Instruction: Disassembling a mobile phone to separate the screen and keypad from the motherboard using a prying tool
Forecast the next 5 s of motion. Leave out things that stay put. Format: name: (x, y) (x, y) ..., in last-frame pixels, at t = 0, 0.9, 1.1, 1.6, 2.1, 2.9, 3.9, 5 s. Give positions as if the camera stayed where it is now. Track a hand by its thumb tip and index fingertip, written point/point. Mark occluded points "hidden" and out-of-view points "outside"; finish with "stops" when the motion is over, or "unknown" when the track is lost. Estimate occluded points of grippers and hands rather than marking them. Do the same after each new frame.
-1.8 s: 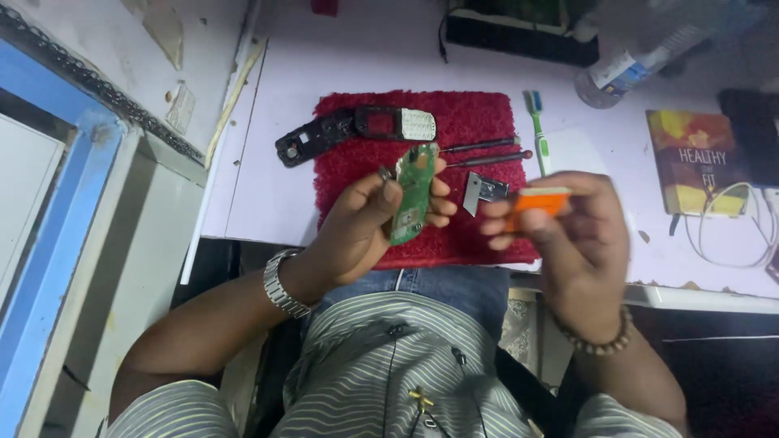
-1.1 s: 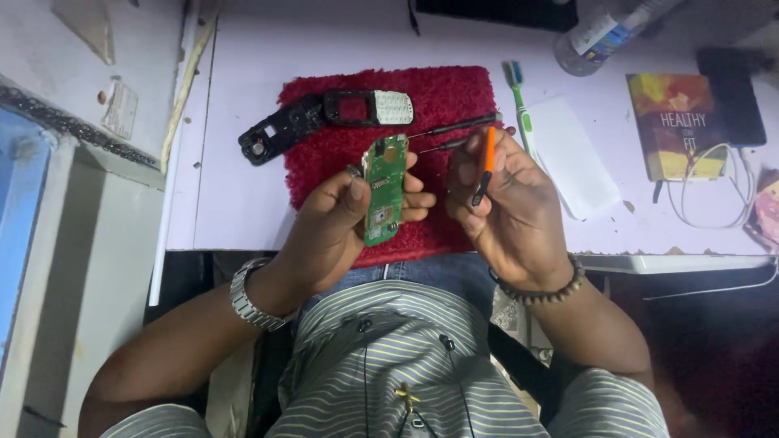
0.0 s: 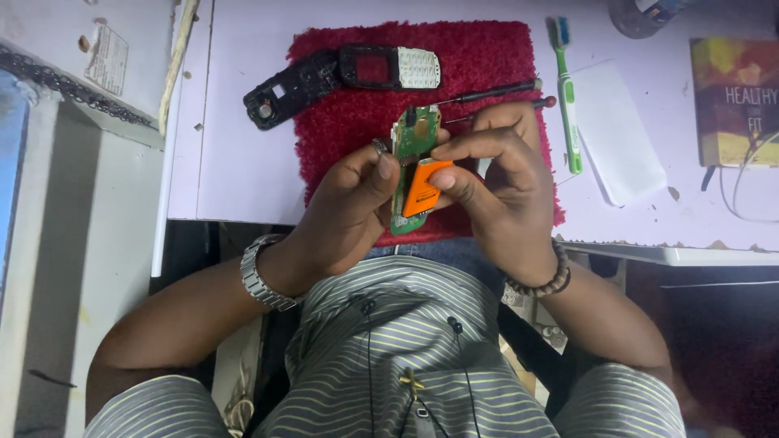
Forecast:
phone motherboard with screen and keypad: (411, 165) (395, 159) (396, 161) (382, 152) (381, 136) (377, 140) (380, 153) (392, 151)
orange phone battery: (425, 187) (398, 178) (401, 180) (392, 170) hidden hidden hidden hidden
black screwdriver with silver cap: (493, 91) (493, 91) (493, 91) (493, 91) (493, 91) (493, 91) (493, 91) (505, 79)
left hand: (393, 162)/(416, 166) (384, 156)/(422, 124) (384, 160)/(421, 123) (387, 155)/(395, 107) (388, 160)/(364, 113) (342, 140)/(389, 114) (347, 157)/(383, 155) (360, 134)/(399, 158)
right hand: (438, 173)/(441, 154) (407, 193)/(419, 137) (409, 198)/(413, 145) (384, 207)/(399, 148) (393, 198)/(406, 146) (402, 195)/(387, 149) (468, 146)/(470, 147) (510, 100)/(515, 89)

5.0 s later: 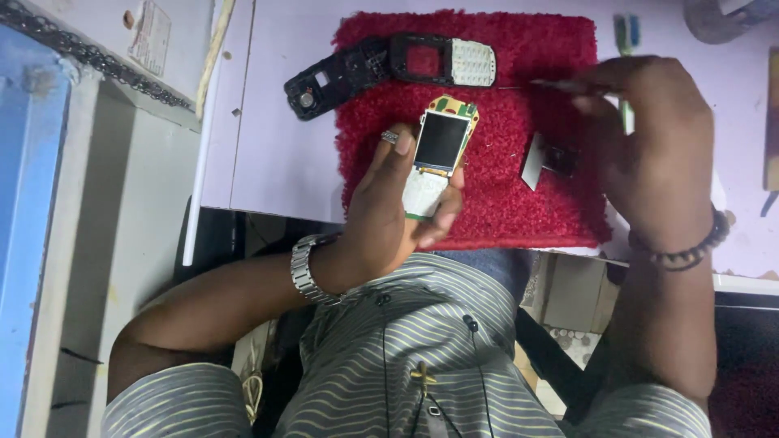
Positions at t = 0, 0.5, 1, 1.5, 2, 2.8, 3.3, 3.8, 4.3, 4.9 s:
phone motherboard with screen and keypad: (438, 157) (416, 147) (412, 149) (414, 149) (417, 151) (424, 154) stops
screwdriver with red cap: hidden (506, 224) (473, 264) (475, 263) (488, 264) (505, 256) (503, 255) (502, 258) stops
left hand: (408, 138)/(444, 164) (383, 129)/(421, 153) (378, 131)/(423, 147) (378, 131)/(427, 152) (384, 138)/(430, 155) (387, 141)/(438, 153) (389, 139)/(437, 148) (391, 140)/(434, 152) stops
right hand: (566, 108)/(574, 97) (461, 299)/(511, 197) (451, 249)/(445, 226) (459, 244)/(449, 225) (464, 250)/(450, 222) (461, 231)/(457, 216) (460, 230)/(458, 216) (462, 230)/(458, 217) (457, 232)/(461, 221) (456, 233)/(459, 222)

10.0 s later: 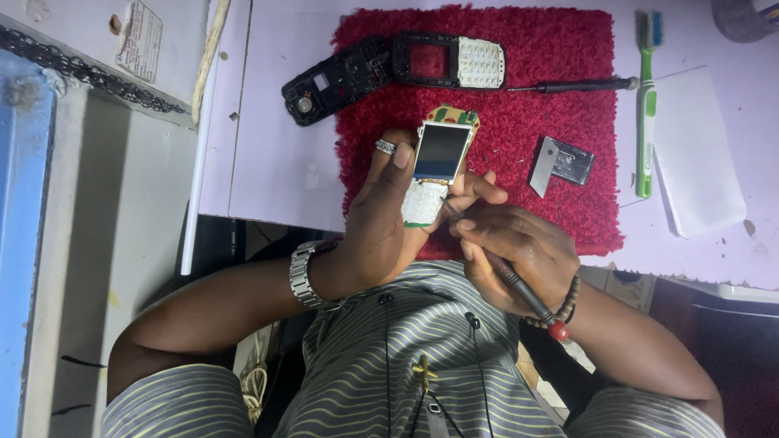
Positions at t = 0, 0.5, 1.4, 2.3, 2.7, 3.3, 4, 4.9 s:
phone motherboard with screen and keypad: (437, 165) (436, 166) (437, 166) (431, 166) (452, 179) (463, 174) (527, 166) (444, 184)
orange phone battery: hidden hidden hidden hidden hidden hidden (427, 153) (410, 155)
screwdriver with red cap: (509, 275) (509, 274) (515, 275) (568, 197) (579, 114) hidden hidden hidden
left hand: (404, 150)/(449, 171) (403, 152)/(430, 167) (404, 151)/(435, 166) (396, 154)/(446, 176) (402, 160)/(473, 181) (426, 160)/(480, 145) (433, 167)/(455, 126) (420, 139)/(474, 174)
right hand: (464, 242)/(469, 231) (465, 244)/(470, 230) (472, 246)/(470, 228) (553, 173)/(541, 156) (564, 162)/(553, 125) (475, 220)/(530, 125) (476, 230)/(584, 107) (476, 264)/(547, 145)

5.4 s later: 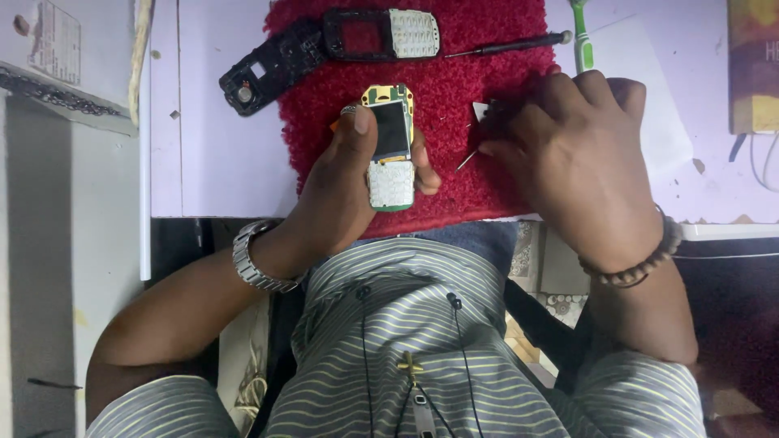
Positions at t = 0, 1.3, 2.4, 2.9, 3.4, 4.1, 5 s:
phone motherboard with screen and keypad: (389, 147) (376, 140) (370, 141) (369, 140) (361, 143) (366, 129) (377, 142)
flat metal prying blade: (482, 112) (441, 154) (420, 180) (416, 176) (409, 178) hidden hidden
left hand: (355, 113)/(422, 160) (341, 108)/(399, 117) (345, 110)/(396, 121) (335, 109)/(393, 115) (313, 109)/(397, 131) (343, 142)/(384, 106) (390, 154)/(373, 126)
right hand: (485, 145)/(522, 144) (440, 177)/(455, 138) (417, 167)/(415, 186) (415, 171)/(413, 178) (414, 175)/(416, 181) (381, 209)/(407, 151) (445, 167)/(448, 159)

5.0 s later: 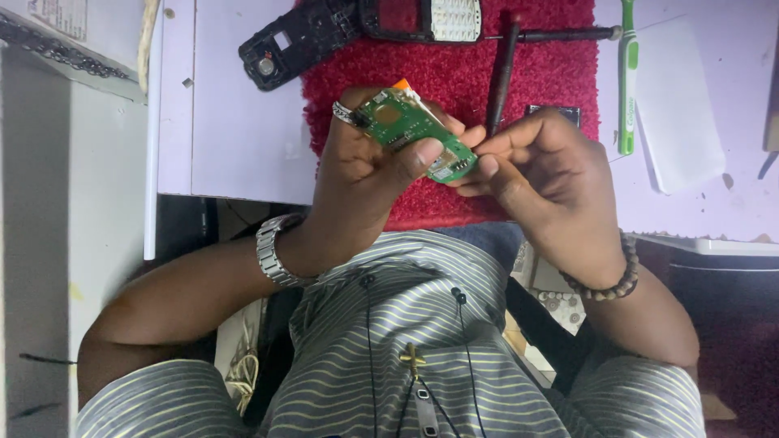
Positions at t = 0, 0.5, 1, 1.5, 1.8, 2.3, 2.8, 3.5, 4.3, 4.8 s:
phone motherboard with screen and keypad: (414, 134) (416, 138) (420, 149) (429, 178) (420, 145) (422, 153) (424, 155) (411, 131) (414, 141) (421, 145)
left hand: (431, 149)/(413, 115) (435, 153)/(412, 113) (441, 158)/(448, 134) (451, 180)/(458, 159) (443, 158)/(445, 133) (448, 168)/(442, 141) (447, 172)/(442, 146) (435, 143)/(442, 109) (432, 153)/(431, 128) (434, 159)/(441, 132)
right hand: (483, 165)/(486, 157) (475, 162)/(482, 159) (478, 165)/(490, 167) (490, 155)/(495, 155) (489, 149)/(486, 149) (474, 159)/(477, 162) (476, 159)/(479, 166) (483, 162)/(458, 150) (471, 162)/(488, 163) (479, 157)/(487, 158)

